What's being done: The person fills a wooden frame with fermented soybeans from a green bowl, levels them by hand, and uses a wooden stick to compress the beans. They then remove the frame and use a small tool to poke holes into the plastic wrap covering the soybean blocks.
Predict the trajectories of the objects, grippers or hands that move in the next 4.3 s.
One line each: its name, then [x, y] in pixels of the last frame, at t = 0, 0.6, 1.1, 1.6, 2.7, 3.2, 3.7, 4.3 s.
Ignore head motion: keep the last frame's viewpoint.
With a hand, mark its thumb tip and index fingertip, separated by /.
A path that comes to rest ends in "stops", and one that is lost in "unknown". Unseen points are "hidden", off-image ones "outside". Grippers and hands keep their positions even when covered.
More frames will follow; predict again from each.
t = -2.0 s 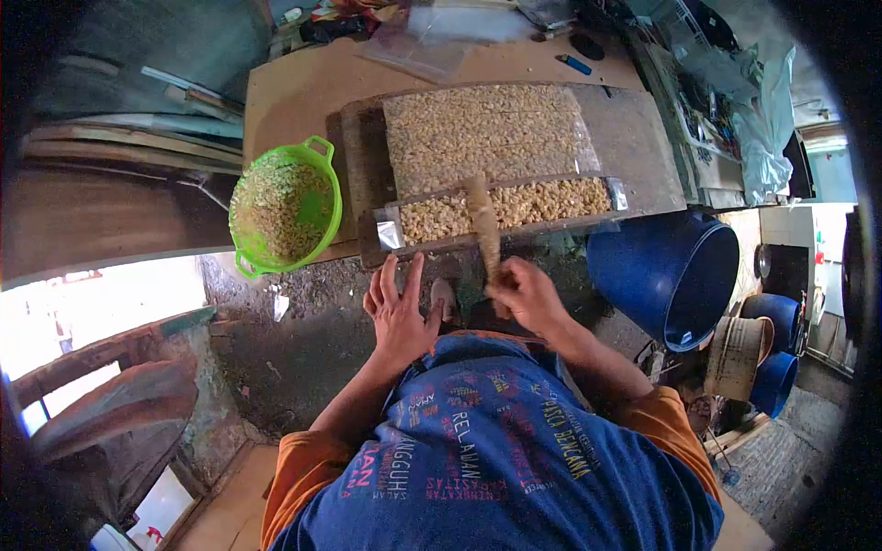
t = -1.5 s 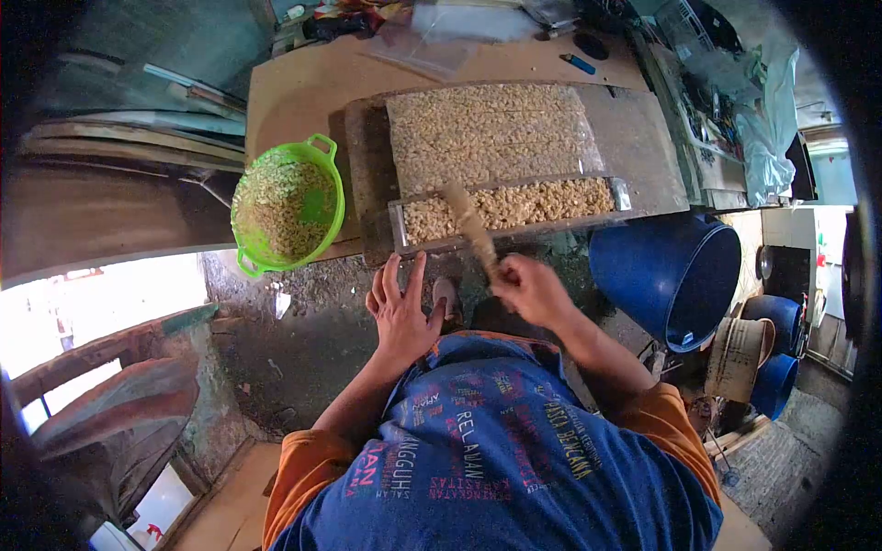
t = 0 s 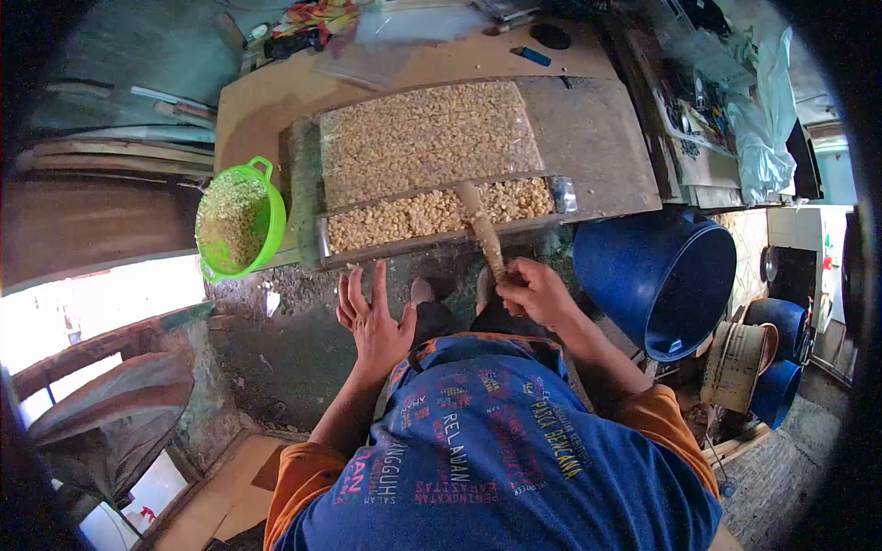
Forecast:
wooden stick: [488, 240] [531, 233] [558, 232] [559, 235] [557, 234] [593, 201] [598, 166] [601, 187]
left hand: [408, 301]/[381, 261] [442, 293]/[417, 252] unknown
right hand: [499, 285]/[504, 283] [544, 273]/[547, 270] [571, 272]/[574, 271] [572, 276]/[575, 275] [579, 276]/[582, 274] [602, 226]/[600, 228] [597, 186]/[597, 178] [470, 191]/[447, 178]

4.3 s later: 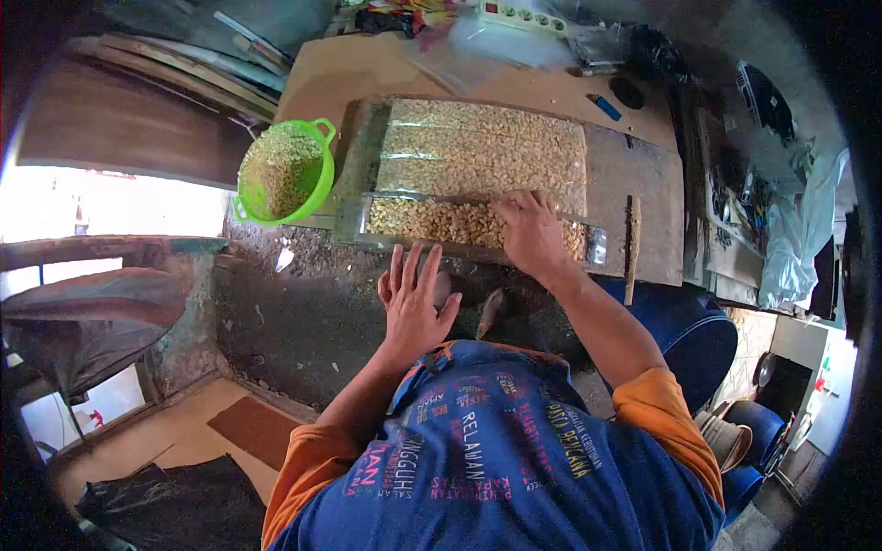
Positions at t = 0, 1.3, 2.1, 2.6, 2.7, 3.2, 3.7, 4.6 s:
left hand: [453, 292]/[435, 243] [373, 257]/[358, 219] [396, 293]/[396, 258] [393, 253]/[388, 212] [397, 255]/[389, 213] [405, 257]/[395, 212] [399, 260]/[390, 211] [374, 213]/[377, 199]
right hand: [515, 216]/[498, 197] [454, 258]/[450, 244] [368, 243]/[367, 212] [428, 246]/[433, 220] [486, 235]/[497, 208] [569, 257]/[602, 246] [525, 273]/[566, 238] [580, 238]/[585, 216]

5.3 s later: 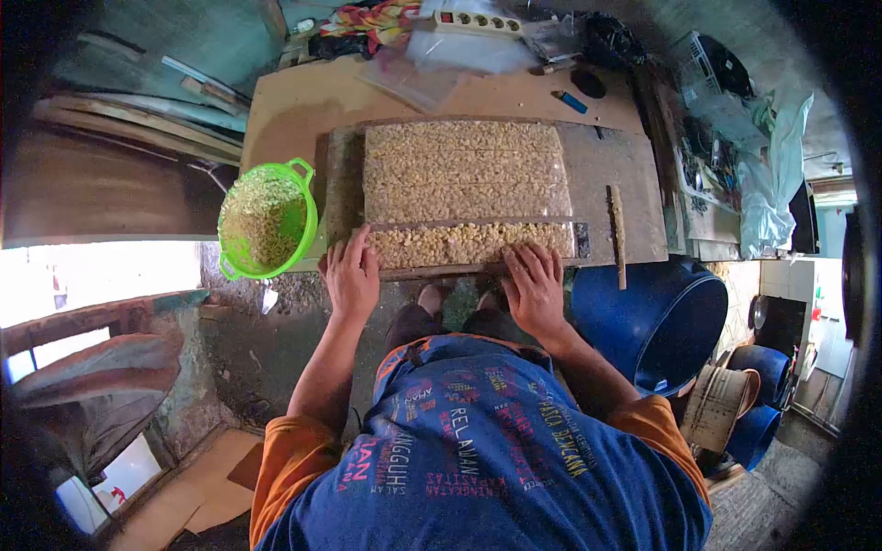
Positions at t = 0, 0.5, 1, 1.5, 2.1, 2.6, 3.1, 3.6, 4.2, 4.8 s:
left hand: [369, 249]/[365, 224] [465, 292]/[461, 249] [441, 287]/[424, 240] [408, 303]/[383, 264] [404, 287]/[376, 243] [390, 272]/[364, 229] [437, 255]/[434, 216] [463, 246]/[473, 227] [433, 258]/[439, 239] [484, 288]/[489, 254]
right hand: [508, 277]/[508, 250] [506, 271]/[511, 243] [520, 240]/[520, 216] [372, 276]/[363, 239] [398, 236]/[398, 209] [404, 250]/[391, 242] [568, 251]/[579, 233] [563, 232]/[569, 206] [522, 250]/[517, 235] [547, 252]/[541, 238]

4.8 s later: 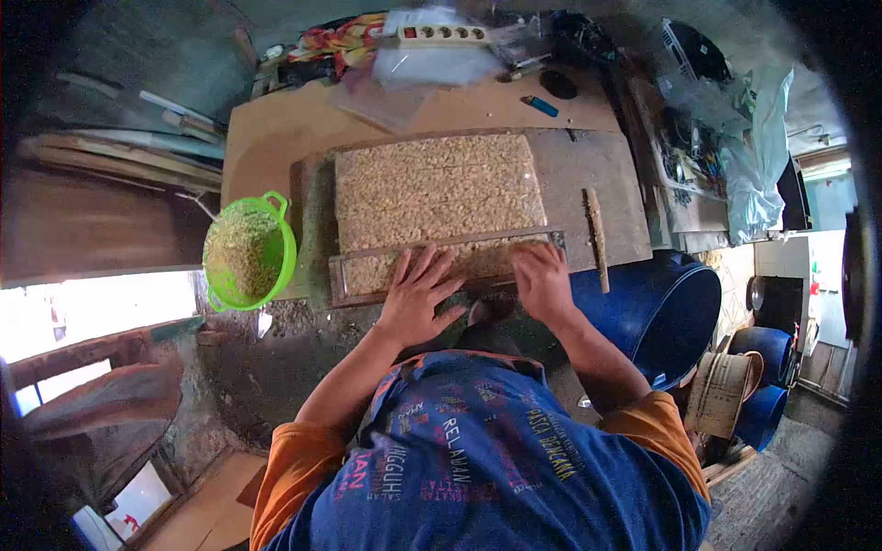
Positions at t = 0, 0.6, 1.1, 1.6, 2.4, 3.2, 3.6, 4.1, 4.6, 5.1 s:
small dark poking tool: [571, 135] [574, 135] [587, 136] [483, 268] [517, 271] [547, 258] [547, 260] [530, 263] [499, 264] [487, 267]
left hand: [459, 306]/[463, 272] [462, 306]/[466, 265] [462, 305]/[465, 266] [455, 306]/[461, 272] [470, 305]/[464, 267] [525, 303]/[532, 268] [513, 308]/[517, 276] [500, 312]/[495, 284] [482, 315]/[483, 283] [431, 313]/[431, 281]
right hand: [522, 265]/[514, 251] [576, 134]/[582, 131] [591, 135]/[593, 134] [489, 270]/[492, 265] [525, 277]/[528, 269] [556, 264]/[558, 258] [554, 265]/[556, 259] [536, 268]/[537, 261] [506, 269]/[507, 262] [494, 271]/[498, 265]

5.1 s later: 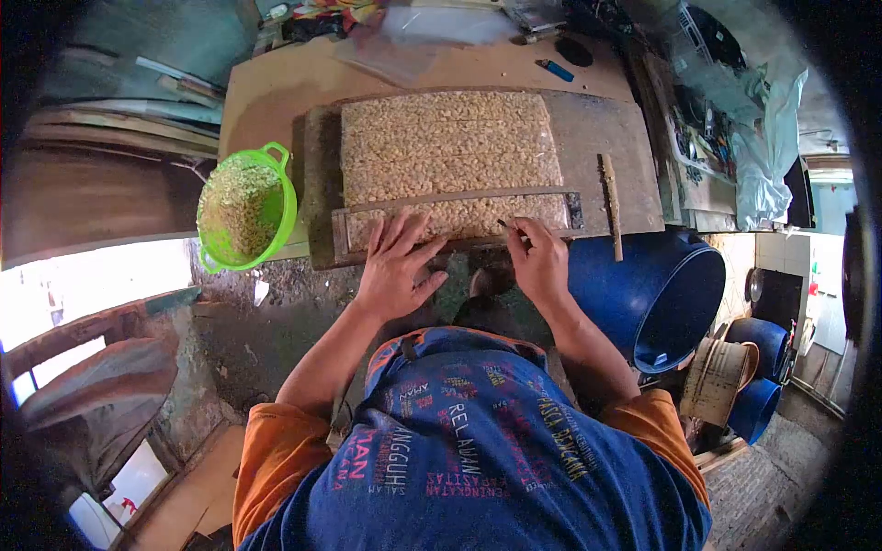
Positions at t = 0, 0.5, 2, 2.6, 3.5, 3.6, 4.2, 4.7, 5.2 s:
small dark poking tool: [503, 223] [452, 227] [377, 237] [360, 233] [503, 227] [544, 224] [567, 205] [650, 212] [689, 205]
left hand: [442, 270]/[442, 236] [427, 278]/[426, 250] [366, 284]/[361, 243] [367, 284]/[357, 243] [425, 277]/[417, 235] [457, 272]/[455, 227] [488, 264]/[483, 219] [504, 264]/[495, 219] [508, 266]/[503, 216]
right hand: [511, 227]/[515, 222] [460, 233]/[462, 225] [384, 236]/[388, 229] [367, 232]/[367, 226] [512, 232]/[515, 224] [549, 230]/[553, 223] [568, 210]/[570, 203] [654, 213]/[656, 211] [691, 204]/[691, 204]

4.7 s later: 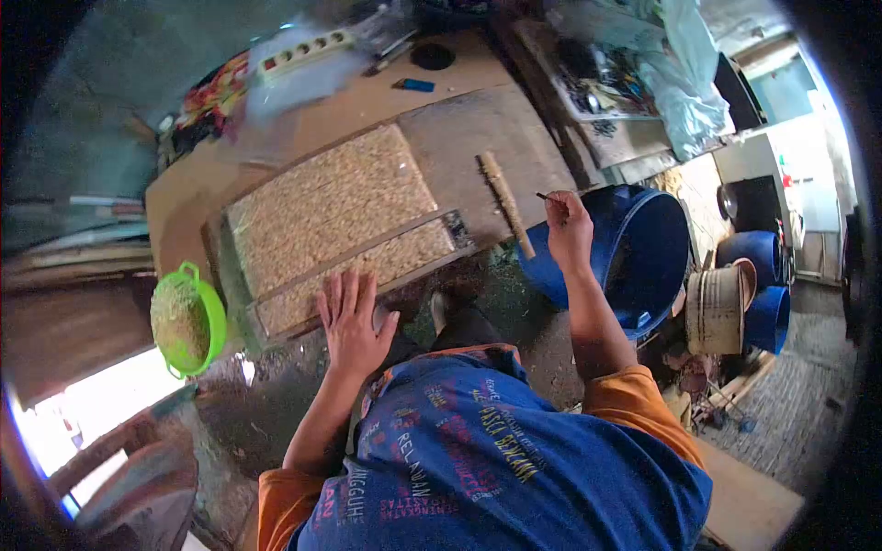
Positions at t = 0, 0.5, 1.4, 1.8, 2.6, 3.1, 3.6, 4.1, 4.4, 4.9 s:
small dark poking tool: [544, 197] [605, 164] hidden hidden hidden hidden hidden hidden hidden hidden
left hand: [394, 311]/[371, 272] [400, 310]/[376, 268] [322, 344]/[280, 324] unknown
right hand: [549, 197]/[551, 193] [607, 161]/[609, 161] [517, 199]/[516, 190] [503, 214]/[499, 208] [650, 239]/[654, 232] [463, 261]/[473, 232] [458, 254]/[473, 232] stops

